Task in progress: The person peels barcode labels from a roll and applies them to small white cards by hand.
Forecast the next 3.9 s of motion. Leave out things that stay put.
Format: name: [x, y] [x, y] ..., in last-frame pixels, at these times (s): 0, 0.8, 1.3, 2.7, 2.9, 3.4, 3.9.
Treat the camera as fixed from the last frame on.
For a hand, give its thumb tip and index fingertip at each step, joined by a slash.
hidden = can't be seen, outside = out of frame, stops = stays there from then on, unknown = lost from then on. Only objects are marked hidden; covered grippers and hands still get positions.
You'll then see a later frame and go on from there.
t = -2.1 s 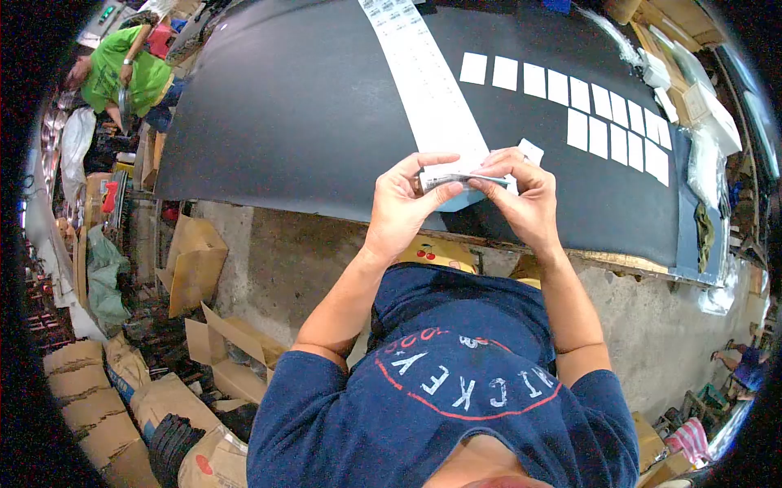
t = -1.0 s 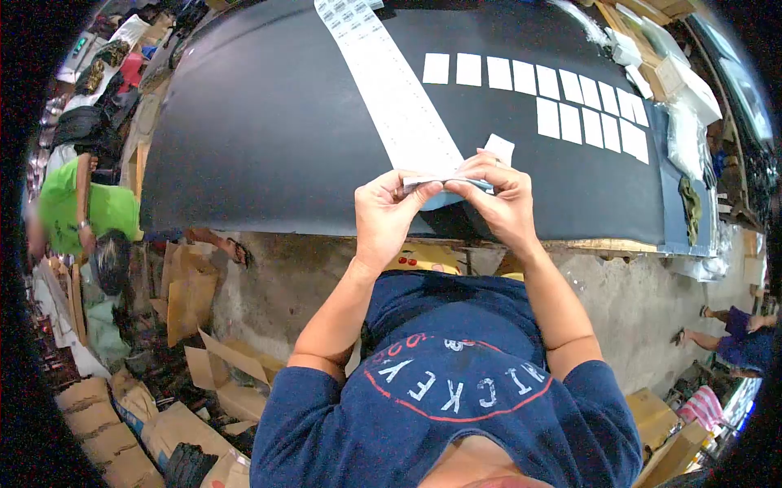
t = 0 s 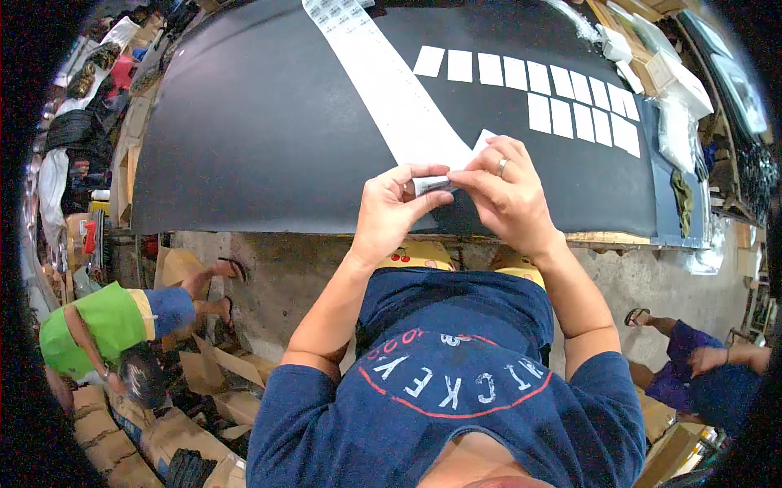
small barcode sticker: hidden [447, 188] [542, 115] [556, 119] [558, 121] [544, 115] [540, 114]
left hand: [441, 197]/[446, 174] [420, 168]/[424, 163] [393, 174]/[402, 174] [390, 167]/[398, 169] [391, 166]/[399, 170] [392, 166]/[401, 170] [386, 162]/[401, 171]
right hand: [472, 185]/[460, 174] [470, 217]/[452, 197] [547, 116]/[544, 110] [557, 116]/[556, 112] [558, 117]/[556, 113] [545, 109]/[544, 106] [540, 109]/[540, 108]

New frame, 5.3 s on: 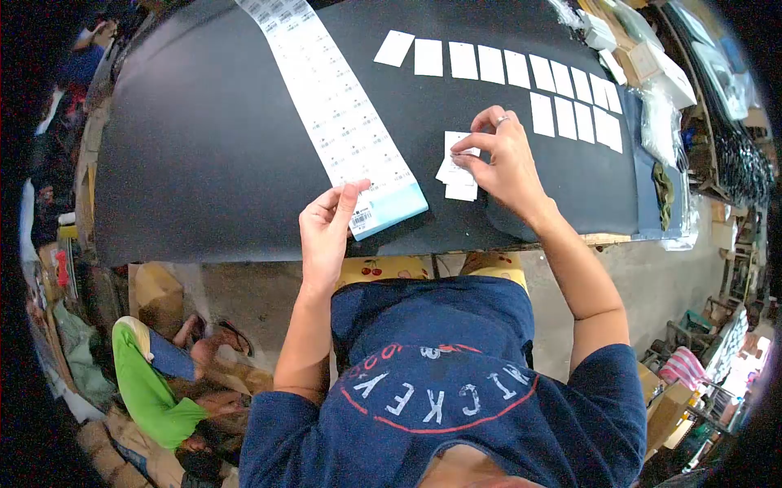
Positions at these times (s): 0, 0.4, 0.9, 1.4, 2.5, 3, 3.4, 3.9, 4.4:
long barcode label strip: [320, 88] [322, 89] [324, 91] [322, 89] [320, 91] [319, 91] [316, 101] [312, 98] [304, 93]
right hand: [464, 159]/[461, 148] [464, 162]/[467, 122] [472, 198]/[443, 154] [471, 203]/[441, 164] [483, 182]/[464, 132] [480, 188]/[462, 141] [450, 190]/[435, 134] [397, 197]/[387, 182] [383, 205]/[376, 183]

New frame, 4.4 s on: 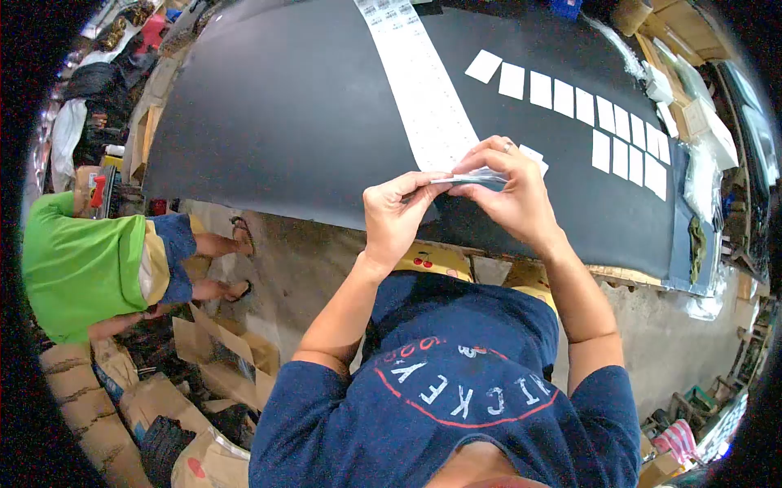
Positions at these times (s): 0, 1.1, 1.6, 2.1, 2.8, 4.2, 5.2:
small white card: [601, 151] [601, 151] [601, 151] [601, 151] [601, 151] [601, 152] [523, 169]
small barcode sticker: hidden hidden [445, 188] [452, 181] [466, 217] [605, 152] [526, 170]
left hand: [440, 186]/[446, 174] [438, 185]/[446, 176] [438, 188]/[442, 179] [451, 204]/[457, 173] [406, 164]/[409, 155] [397, 185]/[401, 181] [399, 185]/[404, 181]
right hand: [463, 190]/[462, 169] [459, 192]/[462, 170] [458, 196]/[449, 181] [469, 196]/[456, 184] [487, 234]/[475, 227] [602, 148]/[602, 144] [525, 168]/[525, 161]

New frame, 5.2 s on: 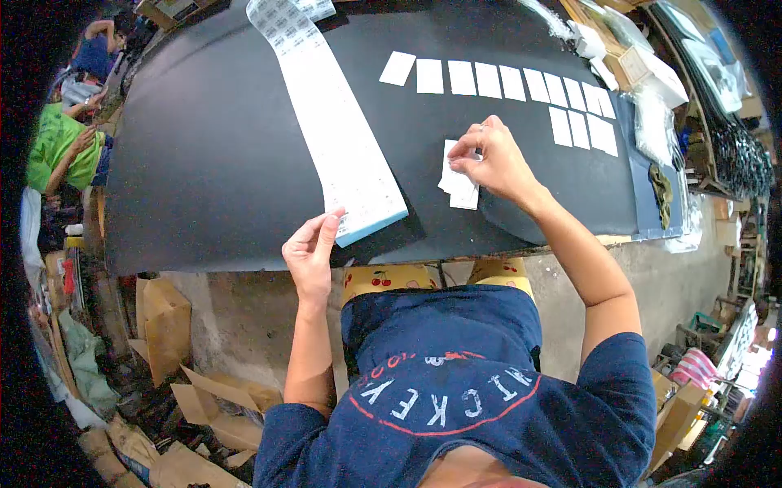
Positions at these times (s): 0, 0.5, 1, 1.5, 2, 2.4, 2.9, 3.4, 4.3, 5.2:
long barcode label strip: [328, 107] [328, 108] [331, 106] [330, 106] [325, 109] [307, 98] [302, 92] [287, 95] [298, 116] [322, 83]
left hand: [333, 218]/[337, 211] [332, 218]/[336, 210] [340, 217]/[339, 207] [340, 218]/[338, 206] [348, 216]/[346, 207] [356, 213]/[354, 202] [352, 210]/[350, 204] [350, 208]/[346, 204] [351, 223]/[347, 215] [334, 227]/[328, 206]
right hand: [458, 165]/[457, 157] [463, 162]/[455, 116] [472, 204]/[445, 159] [478, 217]/[443, 166] [474, 181]/[454, 141] [474, 178]/[449, 144] [463, 188]/[446, 152] [465, 185]/[445, 157] [470, 169]/[463, 116] [487, 142]/[483, 130]

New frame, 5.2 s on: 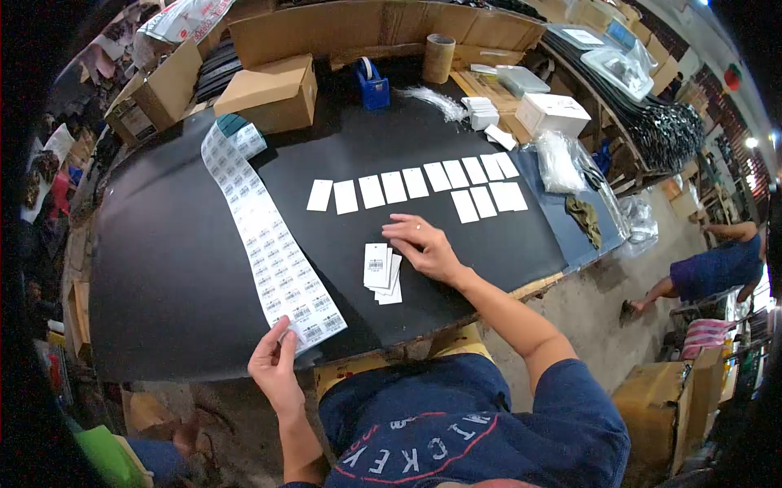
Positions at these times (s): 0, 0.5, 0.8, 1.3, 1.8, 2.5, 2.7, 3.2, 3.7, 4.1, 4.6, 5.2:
long barcode label strip: [260, 226] [261, 262] [263, 265] [260, 257] [269, 250] [268, 248] [264, 250] [268, 255] [267, 250] [267, 243] [262, 229] [258, 225]
stack of labelled white cards: [382, 273] [382, 273] [382, 273] [382, 273] [382, 273] [390, 280] [388, 285] [390, 296] [396, 280] [400, 268] [405, 252] [410, 136]
left hand: [289, 333]/[281, 318] [299, 335]/[288, 317] [293, 336]/[281, 319] [294, 338]/[280, 320] [312, 337]/[304, 320] [314, 335]/[304, 321] [314, 334]/[306, 319] [315, 335]/[307, 318] [308, 325]/[299, 310] [312, 316]/[304, 300] [313, 319]/[304, 302] [313, 323]/[305, 306]
right hand: [394, 244]/[388, 236] [335, 301]/[325, 274] [366, 267]/[351, 255] [371, 284]/[359, 262] [401, 258]/[396, 241] [391, 280]/[396, 250] [389, 289]/[395, 256] [391, 302]/[392, 267] [409, 265]/[380, 248] [408, 278]/[372, 250] [418, 252]/[404, 238] [413, 135]/[401, 122]

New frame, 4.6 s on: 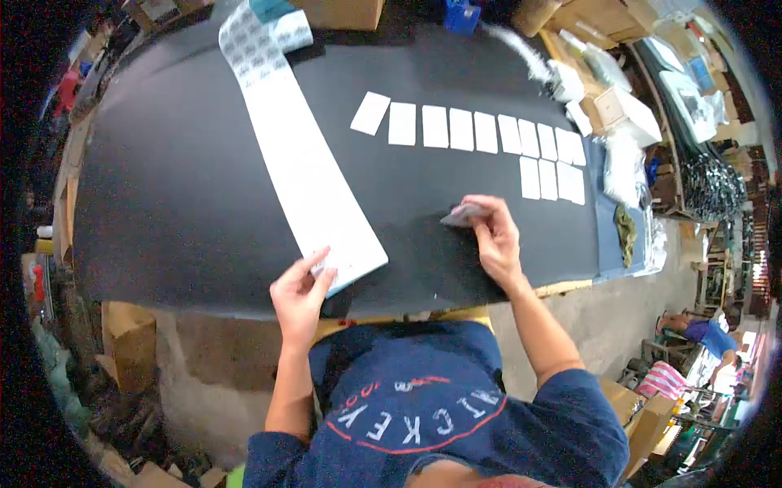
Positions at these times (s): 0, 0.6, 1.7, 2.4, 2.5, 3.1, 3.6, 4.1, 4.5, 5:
long barcode label strip: [288, 144] [284, 138] [292, 140] [273, 155] [272, 177] [269, 189] [272, 177] stops
stack of labelled white cards: [463, 216] [490, 78] stops
left hand: [331, 270]/[325, 247] [332, 275]/[325, 252] [334, 277]/[319, 240] [332, 273]/[317, 243] [333, 274]/[319, 243] [331, 285]/[308, 244] [325, 276]/[314, 256] [325, 276]/[309, 254] [326, 276]/[316, 262] [325, 278]/[316, 264]
right hand: [474, 219]/[467, 200] [494, 79]/[483, 60] [441, 287]/[389, 278] [434, 278]/[408, 252] [395, 251]/[384, 213] [346, 277]/[329, 245] [344, 268]/[344, 257] stops

